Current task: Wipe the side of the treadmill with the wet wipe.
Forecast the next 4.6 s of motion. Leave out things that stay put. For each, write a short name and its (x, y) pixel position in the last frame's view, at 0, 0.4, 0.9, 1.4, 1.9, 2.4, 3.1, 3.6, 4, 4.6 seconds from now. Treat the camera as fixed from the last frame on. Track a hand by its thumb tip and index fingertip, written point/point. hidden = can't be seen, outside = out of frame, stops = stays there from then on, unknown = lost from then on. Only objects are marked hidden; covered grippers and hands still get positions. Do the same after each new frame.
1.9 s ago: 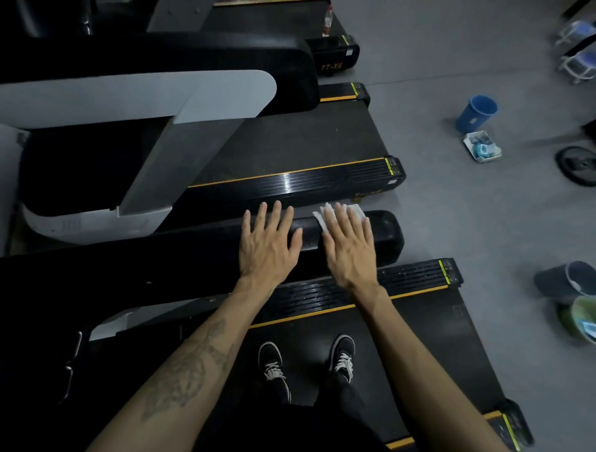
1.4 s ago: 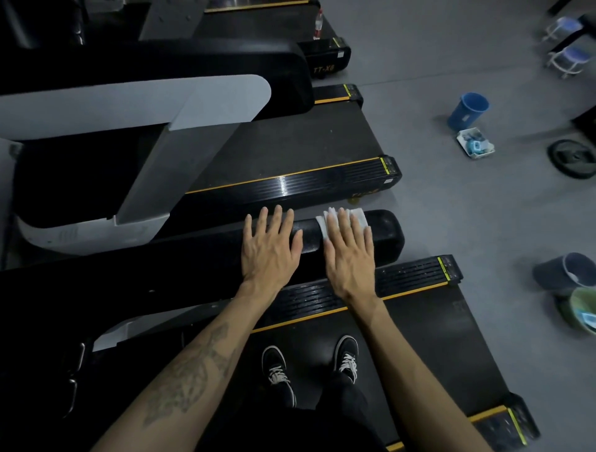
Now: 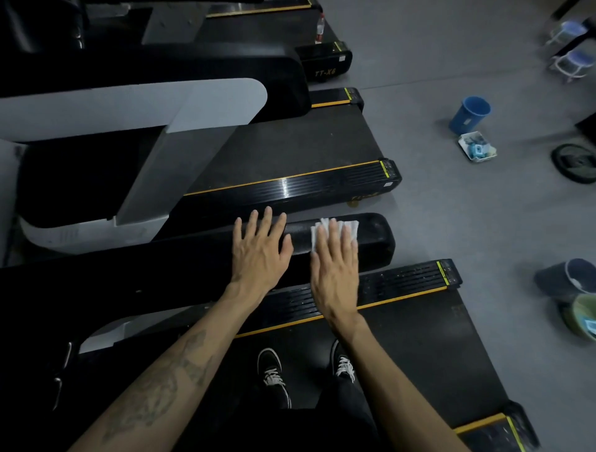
white wet wipe: (334, 234) (343, 228) (349, 228) (348, 224) (352, 221) (359, 216) (361, 216) (370, 217) (371, 218) (382, 225)
left hand: (286, 234)/(278, 216) (305, 225)/(295, 211) (310, 226)/(295, 212) (309, 226)/(295, 213) (312, 226)/(300, 213) (317, 224)/(307, 214) (335, 228)/(323, 212) (337, 230)/(324, 213) (339, 231)/(323, 213) (350, 230)/(337, 210)
right hand: (317, 251)/(323, 225) (332, 244)/(338, 219) (332, 246)/(336, 222) (329, 241)/(331, 219) (335, 231)/(333, 216) (344, 224)/(343, 217) (357, 228)/(351, 209) (366, 234)/(364, 211) (365, 235)/(368, 210) (380, 234)/(387, 215)

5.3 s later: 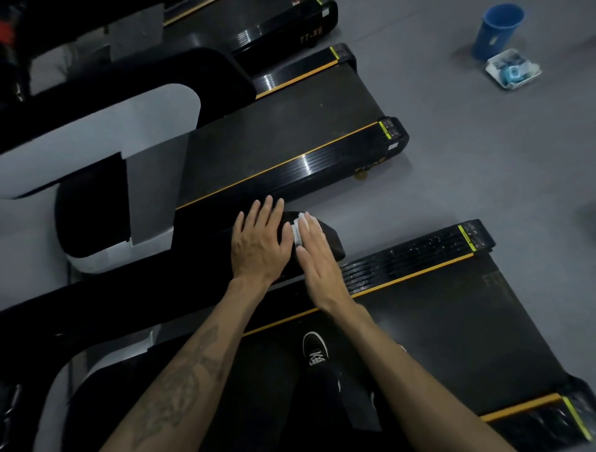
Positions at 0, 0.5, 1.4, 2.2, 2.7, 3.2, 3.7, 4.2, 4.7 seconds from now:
white wet wipe: (302, 230) (307, 228) (314, 230) (327, 232) (329, 234) (335, 236) (340, 240) stops
right hand: (302, 246)/(306, 219) (307, 242)/(311, 215) (304, 245)/(312, 219) (319, 241)/(322, 222) (318, 243)/(324, 224) (323, 245)/(330, 227) (328, 247)/(334, 231) (334, 246)/(337, 234) (337, 240)/(341, 232)

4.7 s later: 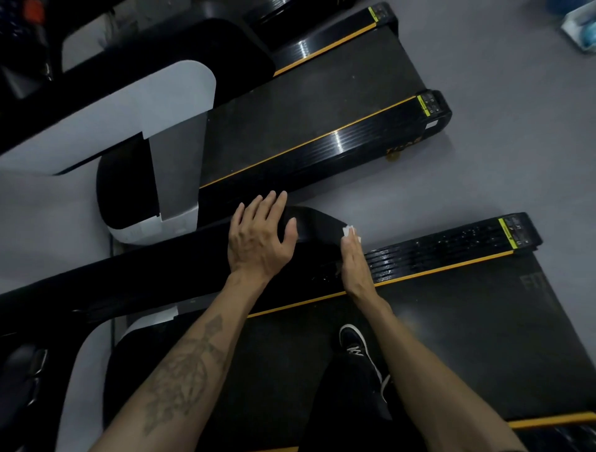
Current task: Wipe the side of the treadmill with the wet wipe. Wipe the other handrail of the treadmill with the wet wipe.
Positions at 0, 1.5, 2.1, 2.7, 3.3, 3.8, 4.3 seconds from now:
white wet wipe: (350, 235) (298, 249) (298, 251) (298, 249) (286, 254) (291, 252) (294, 256)
left hand: (289, 219)/(278, 192) (273, 261)/(269, 255) (280, 254)/(271, 261) (315, 243)/(284, 239) (298, 256)/(276, 261) (314, 245)/(297, 250) (320, 246)/(296, 254)
right hand: (345, 238)/(352, 227) (330, 285)/(303, 236) (338, 263)/(293, 237) (313, 245)/(292, 231) (303, 235)/(277, 235) (281, 243)/(254, 236) (272, 245)/(243, 241)

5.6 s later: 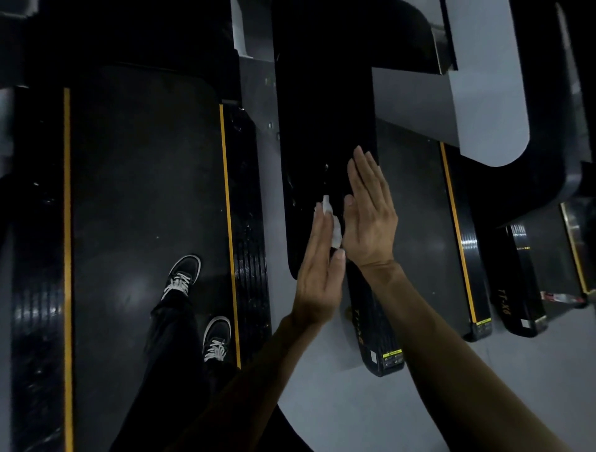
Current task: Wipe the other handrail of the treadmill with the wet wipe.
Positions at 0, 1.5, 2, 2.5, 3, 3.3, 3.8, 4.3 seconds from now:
white wet wipe: (330, 222) (332, 226) (333, 228) (317, 241) (310, 246) (311, 227) (314, 232) (314, 235)
left hand: (337, 246)/(327, 218) (343, 251)/(331, 221) (342, 254)/(331, 222) (330, 261)/(317, 230) (317, 258)/(308, 235) (323, 244)/(310, 221) (326, 253)/(312, 231) (330, 255)/(314, 237)
right hand: (354, 192)/(354, 163) (355, 192)/(353, 164) (355, 191)/(353, 164) (343, 197)/(349, 163) (342, 200)/(345, 175) (341, 202)/(343, 180) stops

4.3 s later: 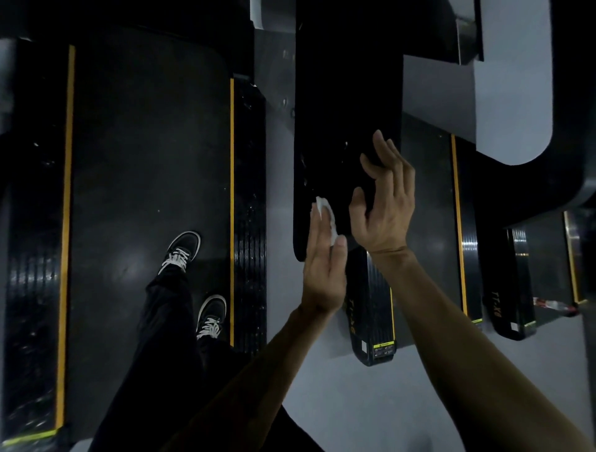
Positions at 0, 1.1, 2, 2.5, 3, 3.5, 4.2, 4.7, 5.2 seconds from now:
white wet wipe: (326, 216) (321, 231) (302, 233) (304, 219) (293, 244) (294, 240) (295, 215) (298, 217) (293, 225)
left hand: (341, 238)/(325, 219) (333, 243)/(315, 220) (317, 238)/(298, 223) (320, 221)/(302, 207) (319, 234)/(302, 221) (320, 236)/(306, 221) (320, 204)/(305, 188) (324, 213)/(311, 194) (319, 217)/(309, 204)
right hand: (361, 182)/(364, 160) (352, 188)/(352, 172) stops

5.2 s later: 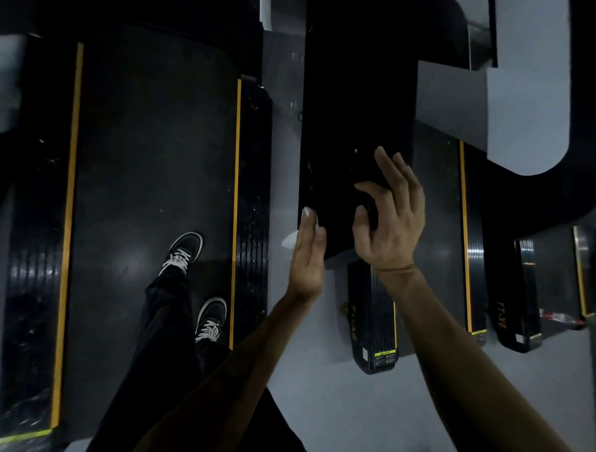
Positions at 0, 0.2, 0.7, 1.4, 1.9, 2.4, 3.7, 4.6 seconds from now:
white wet wipe: (297, 233) (301, 205) (303, 217) (313, 208) (315, 222) (308, 212) (323, 163) (318, 176)
left hand: (325, 226)/(314, 211) (328, 192)/(316, 178) (331, 208)/(320, 189) (345, 208)/(333, 181) (346, 224)/(336, 199) (339, 207)/(324, 186) (356, 164)/(342, 136) (355, 173)/(339, 151)
right hand: (362, 198)/(361, 181) (362, 198)/(361, 181) (362, 198)/(362, 181) (370, 197)/(369, 170) (377, 196)/(382, 161) (380, 195)/(382, 160) (382, 195)/(385, 157) (385, 148)/(388, 117)

